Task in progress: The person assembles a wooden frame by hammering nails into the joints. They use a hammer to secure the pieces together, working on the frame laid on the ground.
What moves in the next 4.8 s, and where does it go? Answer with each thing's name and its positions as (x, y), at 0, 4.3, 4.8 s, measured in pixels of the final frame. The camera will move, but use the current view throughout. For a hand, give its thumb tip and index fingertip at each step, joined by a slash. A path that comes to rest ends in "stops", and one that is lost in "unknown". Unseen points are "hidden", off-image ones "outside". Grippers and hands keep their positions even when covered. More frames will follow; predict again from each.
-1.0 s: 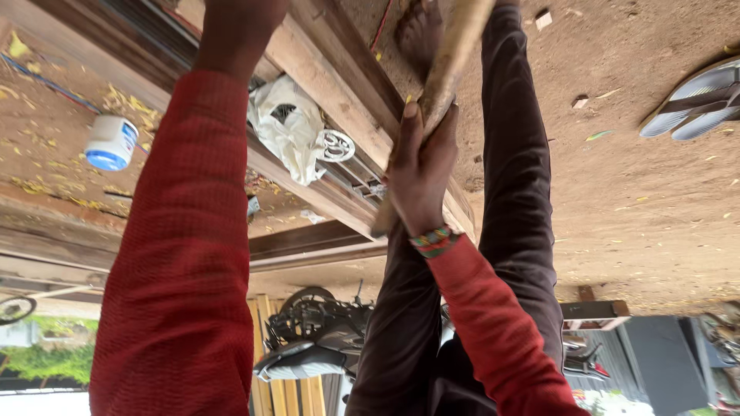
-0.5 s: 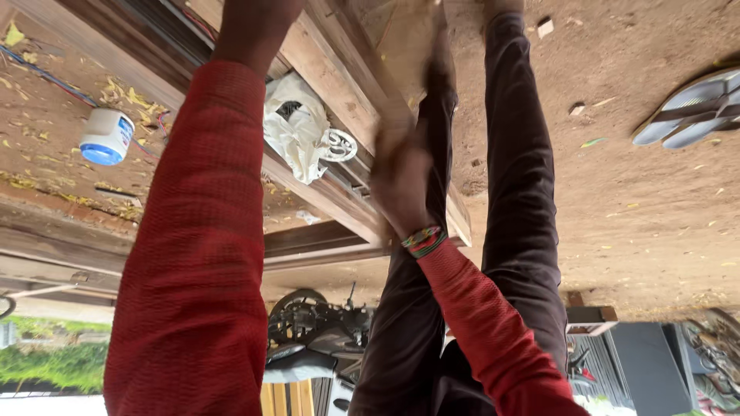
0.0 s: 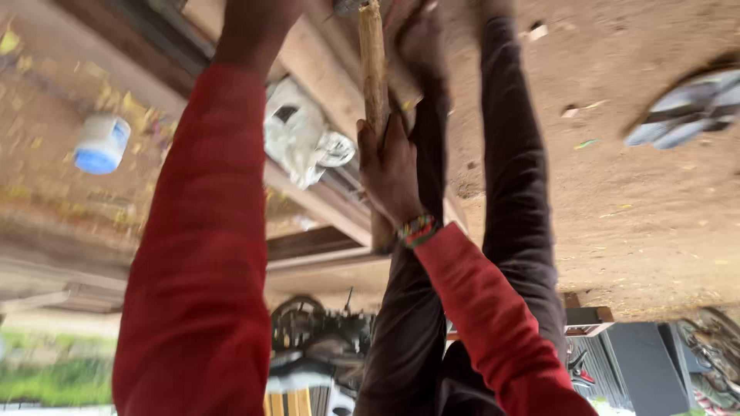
wooden-handled hammer: (376, 104) (454, 82) (447, 83)
right hand: (367, 122)/(375, 129) (436, 103)/(427, 126) (410, 94)/(406, 113)

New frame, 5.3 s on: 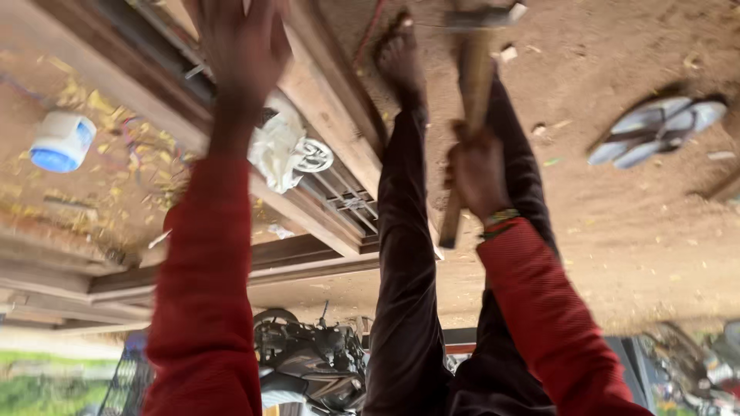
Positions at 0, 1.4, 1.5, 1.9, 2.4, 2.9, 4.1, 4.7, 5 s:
wooden-handled hammer: (472, 116) (492, 160) (490, 166) (501, 203) (502, 246) (454, 249) (431, 249) (451, 248) (449, 245)
right hand: (451, 133)/(450, 128) (479, 165)/(481, 172) (477, 171)/(479, 177) (492, 204)/(490, 205) (490, 250)/(487, 249) (444, 265)/(446, 267) (425, 263)/(422, 265) (439, 262)/(434, 264) (437, 265)/(434, 264)

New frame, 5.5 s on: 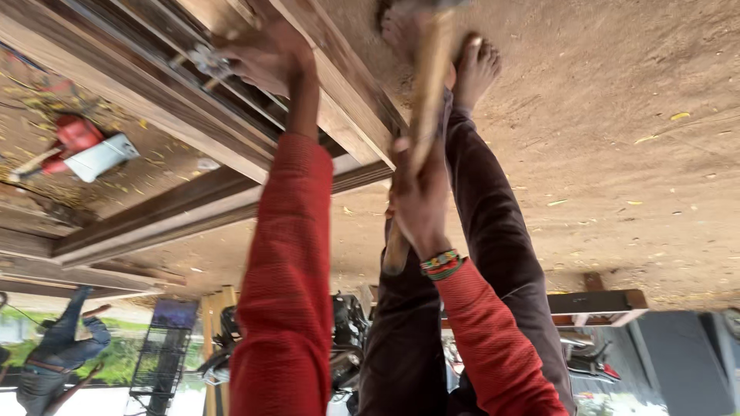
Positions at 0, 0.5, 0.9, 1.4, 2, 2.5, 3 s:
wooden-handled hammer: (424, 116) (391, 128) (377, 135) (390, 119) (410, 128) (371, 139) (376, 134)
left hand: outside/(206, 43) outside/(174, 19) outside/(170, 14) outside/(168, 15) outside/(169, 16) outside/(187, 27) outside/(194, 36)
right hand: (400, 148)/(403, 143) (378, 149)/(384, 158) (365, 154)/(378, 135) (376, 147)/(381, 156) (407, 159)/(382, 157) (357, 155)/(366, 158) (368, 159)/(378, 163)

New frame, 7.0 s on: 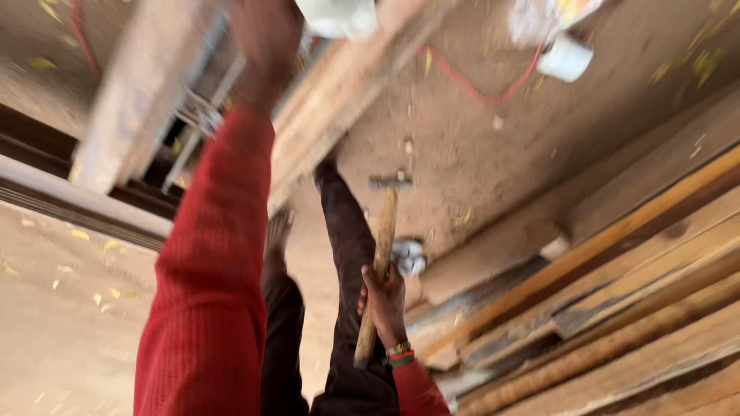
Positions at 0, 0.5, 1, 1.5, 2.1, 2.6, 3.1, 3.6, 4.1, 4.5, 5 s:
wooden-handled hammer: (382, 260) (406, 243) (213, 316) (164, 356) (125, 389) (126, 374) (116, 372) (81, 366) (107, 273) (58, 268) outside
white plastic bag: (338, 16) (194, 205) (126, 412) (98, 405) (99, 391) (129, 366) (94, 379) (63, 383) (111, 291) (93, 304) (96, 299)
left hand: (304, 1)/(296, 7) (274, 254)/(267, 210) outside outside (146, 387)/(155, 378) (179, 329)/(179, 313) (89, 309)/(63, 296) (70, 336)/(65, 327) (146, 277)/(155, 275) (112, 282)/(132, 289) (41, 295)/(57, 291)
right hand: (364, 268)/(369, 273) (386, 244)/(393, 240) (219, 336)/(222, 325) (174, 381)/(170, 359) (131, 410)/(132, 387) (137, 405)/(142, 380) (119, 408)/(136, 360) (89, 389)/(93, 360) (117, 298)/(126, 277) (71, 291)/(73, 267) outside

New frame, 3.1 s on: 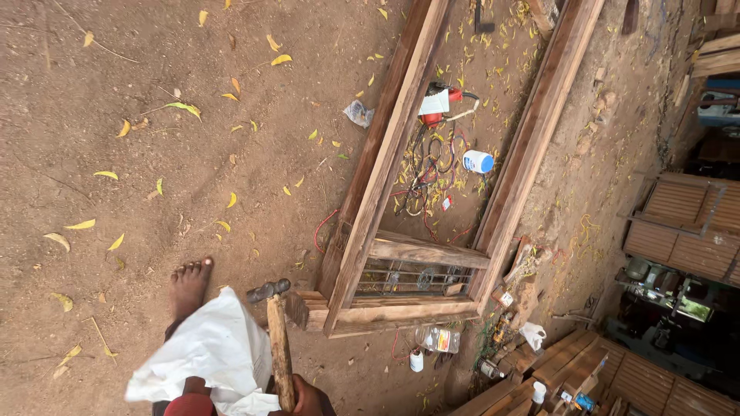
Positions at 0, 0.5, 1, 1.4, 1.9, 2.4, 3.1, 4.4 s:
wooden-handled hammer: (281, 364) (267, 333) (222, 256) (303, 252) (401, 216) (425, 191) (419, 177) (415, 178)
white plastic bag: (208, 352) (163, 325) (143, 255) (155, 257) (177, 260) (177, 260) hidden hidden
left hand: (204, 271)/(210, 241) (197, 282)/(182, 265) (141, 269)/(133, 273) (211, 265)/(206, 284) (274, 249)/(268, 254) (351, 193)/(353, 189) (372, 183)/(373, 179) (375, 183)/(374, 177)
right hand: (256, 405)/(268, 366) (252, 360)/(255, 334) (210, 283)/(224, 274) (303, 274)/(305, 260) (397, 228)/(397, 228) (429, 210)/(426, 205) (428, 198)/(426, 193) (420, 191)/(429, 188)

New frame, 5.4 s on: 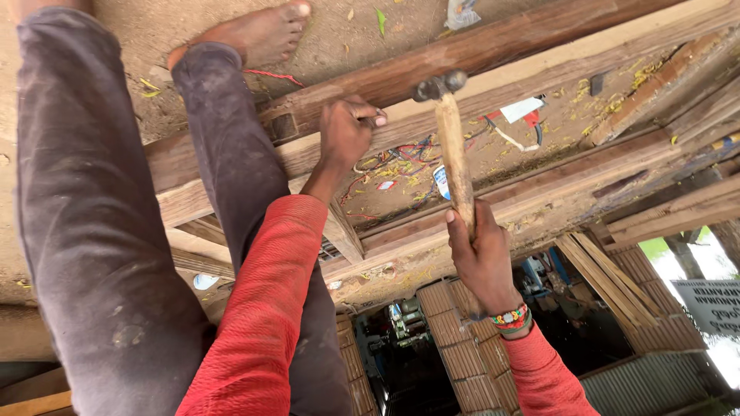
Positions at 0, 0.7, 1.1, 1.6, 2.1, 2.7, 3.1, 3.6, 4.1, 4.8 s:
wooden-handled hammer: (459, 185) (429, 185) (440, 194) (433, 192) (455, 187) (464, 175) (496, 170) (483, 190) (481, 191) (490, 172)
left hand: (375, 120)/(381, 113) (381, 122)/(381, 113) (379, 125)/(384, 119) (376, 125)/(384, 119) (373, 121)/(383, 118) (340, 119)/(324, 92) (344, 125)/(334, 103) stops
right hand: (451, 214)/(460, 215) (423, 209)/(439, 194) (431, 218)/(446, 218) (425, 215)/(439, 208) (440, 216)/(455, 216) (452, 206)/(469, 198) (474, 211)/(494, 213) (464, 217)/(484, 213) (454, 211)/(463, 200) (469, 209)/(487, 207)

